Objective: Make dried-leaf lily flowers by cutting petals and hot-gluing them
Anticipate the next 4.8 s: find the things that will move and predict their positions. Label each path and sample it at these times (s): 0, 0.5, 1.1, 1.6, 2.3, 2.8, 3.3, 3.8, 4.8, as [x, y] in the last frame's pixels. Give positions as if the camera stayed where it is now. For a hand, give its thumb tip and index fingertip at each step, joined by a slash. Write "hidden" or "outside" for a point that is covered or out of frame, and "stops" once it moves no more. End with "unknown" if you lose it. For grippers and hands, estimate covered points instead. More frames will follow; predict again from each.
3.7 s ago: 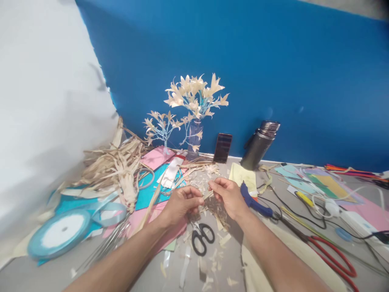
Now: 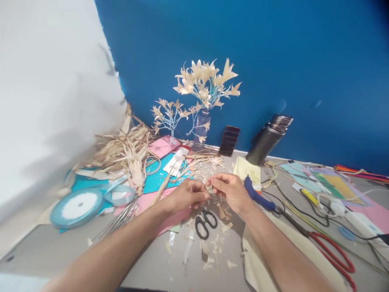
small black-handled scissors: [204, 221] [204, 221] [204, 221] [204, 221] [204, 221] [205, 212] [209, 187] [211, 187] [215, 176]
small dried leaf piece: [209, 189] [205, 186] [207, 188] [209, 186] [198, 178] [191, 165] [192, 163] [195, 164] [204, 179]
left hand: [209, 198]/[204, 202] [210, 201]/[204, 204] [211, 201]/[205, 203] [210, 195]/[205, 198] [203, 179]/[195, 185] [194, 166]/[191, 168] [194, 167]/[192, 169] [194, 168]/[194, 166] [205, 181]/[202, 179]
right hand: [212, 179]/[208, 179] [203, 192]/[203, 186] [208, 186]/[206, 188] [215, 174]/[207, 178] [206, 202]/[217, 208] [219, 221]/[222, 223] [219, 193]/[205, 198] [215, 184]/[207, 197] [201, 189]/[205, 181]

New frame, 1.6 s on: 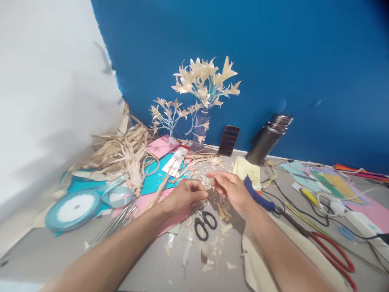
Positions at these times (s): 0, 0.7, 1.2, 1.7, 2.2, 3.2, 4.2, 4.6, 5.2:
small black-handled scissors: [203, 222] [203, 222] [204, 214] [209, 189] [210, 189] [214, 177] [219, 182] [214, 184] [209, 190]
small dried leaf piece: [208, 187] [197, 179] [190, 166] [191, 164] [194, 165] [204, 180] [205, 186] [193, 171] [190, 167]
left hand: [210, 197]/[204, 199] [202, 180]/[194, 186] [193, 167]/[190, 169] [193, 168]/[192, 169] [193, 168]/[193, 166] [205, 182]/[201, 179] [202, 187]/[200, 190] [193, 169]/[190, 176] [190, 166]/[186, 172]
right hand: [214, 175]/[206, 179] [206, 203]/[216, 209] [219, 222]/[222, 224] [218, 194]/[204, 200] [215, 185]/[206, 199] [201, 191]/[204, 182] [211, 190]/[216, 184] [214, 177]/[207, 192] [209, 186]/[205, 202]

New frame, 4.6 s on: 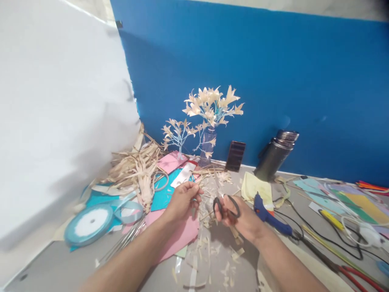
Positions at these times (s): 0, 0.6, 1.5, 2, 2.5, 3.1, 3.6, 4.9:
small black-handled scissors: [223, 201] [219, 207] [223, 198] [215, 205] [219, 215] [214, 229] stops
small dried leaf piece: [202, 187] [199, 183] [210, 196] [213, 200] [197, 182] [210, 201] [217, 199] [217, 203]
left hand: [202, 185]/[199, 192] [199, 182]/[195, 188] [210, 195]/[206, 198] [215, 200]/[208, 202] [198, 184]/[197, 187] [213, 198]/[207, 202] [215, 200]/[208, 203] [217, 204]/[216, 208]
right hand: [223, 194]/[216, 210] [219, 203]/[215, 220] [228, 192]/[221, 207] [207, 222]/[215, 220] [224, 219]/[224, 221] [213, 212]/[212, 216] [221, 193]/[223, 198] [217, 202]/[219, 205]

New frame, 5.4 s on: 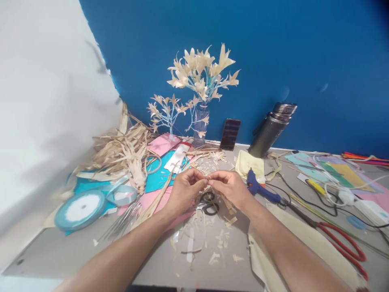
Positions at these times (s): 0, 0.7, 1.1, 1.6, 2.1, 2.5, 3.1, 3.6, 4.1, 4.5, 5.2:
left hand: [209, 181]/[203, 183] [204, 181]/[203, 176] [205, 183]/[209, 182] [206, 183]/[206, 187] [209, 185]/[206, 189] [208, 181]/[204, 185] [203, 176]/[201, 185] [210, 180]/[212, 189] [207, 179]/[208, 188] [204, 175]/[203, 186] [205, 174]/[201, 181]
right hand: [210, 182]/[207, 182] [209, 183]/[205, 187] [209, 183]/[206, 188] [210, 182]/[208, 186] [209, 183]/[209, 189] [209, 182]/[210, 187] [208, 180]/[210, 189] [208, 180]/[206, 180] [208, 181]/[206, 180] [207, 183]/[206, 178] [206, 183]/[211, 189]

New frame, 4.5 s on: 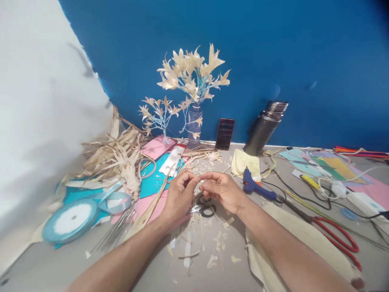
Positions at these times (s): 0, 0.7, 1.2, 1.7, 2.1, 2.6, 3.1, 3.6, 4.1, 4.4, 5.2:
left hand: [199, 178]/[198, 189] [200, 176]/[197, 185] [205, 182]/[204, 187] [204, 184]/[202, 188] [201, 179]/[199, 184] [202, 181]/[200, 188] [203, 182]/[205, 182] [203, 184]/[203, 189] [202, 185]/[203, 187] [205, 187]/[202, 187] [203, 183]/[196, 180]
right hand: [202, 186]/[201, 181] [201, 186]/[207, 192] [202, 187]/[207, 192] [205, 188]/[207, 192] [205, 186]/[206, 189] [202, 185]/[203, 185] [205, 183]/[205, 184] [206, 185]/[204, 186] [208, 182]/[206, 183] [207, 185]/[203, 188] [204, 185]/[199, 183]

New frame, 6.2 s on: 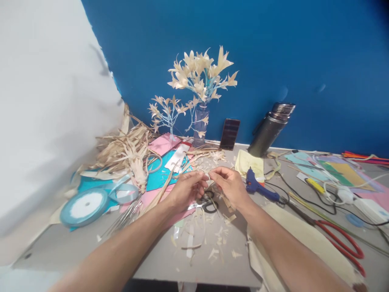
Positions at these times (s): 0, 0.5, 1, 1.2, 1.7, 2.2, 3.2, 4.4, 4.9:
left hand: [205, 173]/[207, 180] [205, 174]/[203, 187] [208, 175]/[209, 171] [207, 173]/[209, 170] [207, 174]/[205, 175] [208, 178]/[201, 183] [208, 175]/[207, 176] [210, 181]/[207, 191] [209, 179]/[206, 189]
right hand: [209, 174]/[210, 177] [207, 178]/[207, 182] [208, 173]/[208, 178] [204, 176]/[204, 182] [202, 180]/[203, 185] [201, 185]/[202, 184] [209, 180]/[210, 181] [208, 179]/[209, 182] [207, 177]/[205, 177]

